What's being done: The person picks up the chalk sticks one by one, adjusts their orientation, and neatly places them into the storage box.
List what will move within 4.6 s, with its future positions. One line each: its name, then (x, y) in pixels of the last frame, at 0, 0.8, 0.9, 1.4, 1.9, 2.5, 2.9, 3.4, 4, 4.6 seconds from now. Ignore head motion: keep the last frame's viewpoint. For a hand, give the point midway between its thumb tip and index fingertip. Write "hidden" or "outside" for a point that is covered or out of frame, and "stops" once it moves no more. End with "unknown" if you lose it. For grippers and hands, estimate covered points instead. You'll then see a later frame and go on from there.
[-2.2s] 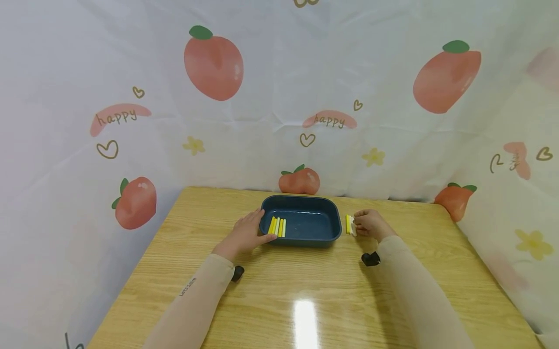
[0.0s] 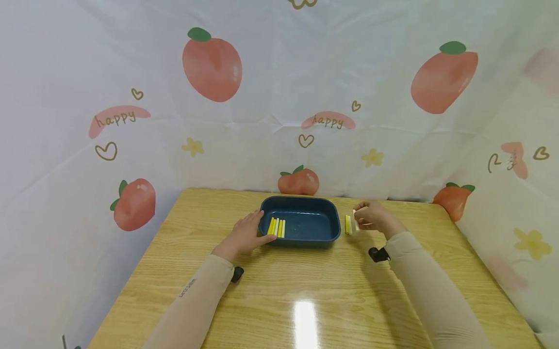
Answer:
white chalk stick: (355, 220) (340, 212) (336, 212) (319, 213) (305, 217) (298, 221) (296, 224) (292, 229) stops
right hand: (353, 214) (337, 206) (333, 206) (315, 207) (302, 210) (294, 216) (292, 219) (291, 220) (296, 218) (304, 215)

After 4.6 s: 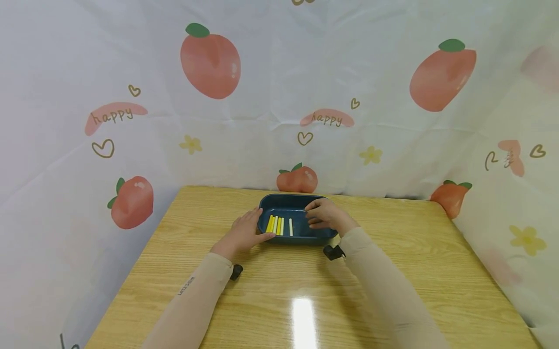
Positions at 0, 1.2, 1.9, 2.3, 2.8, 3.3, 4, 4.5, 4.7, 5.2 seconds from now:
right hand: (303, 213) (334, 212) (345, 217) (348, 218) (348, 218) (347, 217) (349, 223) (348, 227) (349, 226) (351, 221)

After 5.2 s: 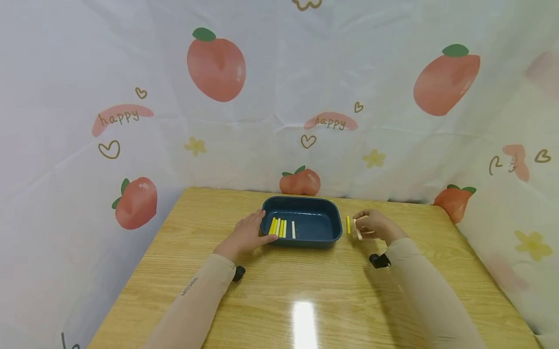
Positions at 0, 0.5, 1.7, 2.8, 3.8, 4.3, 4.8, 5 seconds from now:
white chalk stick: (357, 230) (353, 221) (325, 212) (307, 221) (297, 230) stops
right hand: (354, 223) (349, 214) (320, 207) (303, 215) (303, 216) (308, 215) (313, 215) (316, 214)

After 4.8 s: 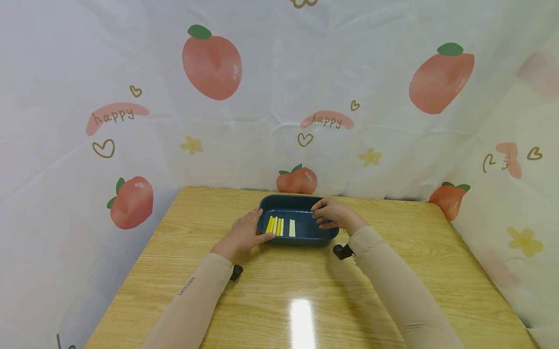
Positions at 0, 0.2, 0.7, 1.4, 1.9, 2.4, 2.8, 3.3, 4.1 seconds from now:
right hand: (310, 213) (313, 213) (325, 212) (342, 213) (345, 214) (343, 217) stops

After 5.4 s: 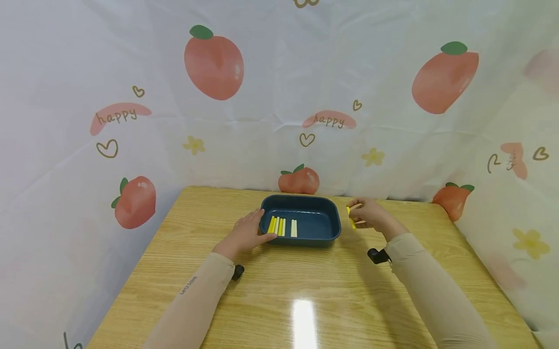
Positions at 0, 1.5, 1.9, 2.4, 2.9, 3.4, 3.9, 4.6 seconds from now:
yellow chalk stick: (351, 218) (317, 215) (314, 220) (310, 223) (306, 225) (300, 229) stops
right hand: (347, 211) (313, 210) (309, 214) (305, 219) (302, 221) (303, 219) (305, 219) (312, 219)

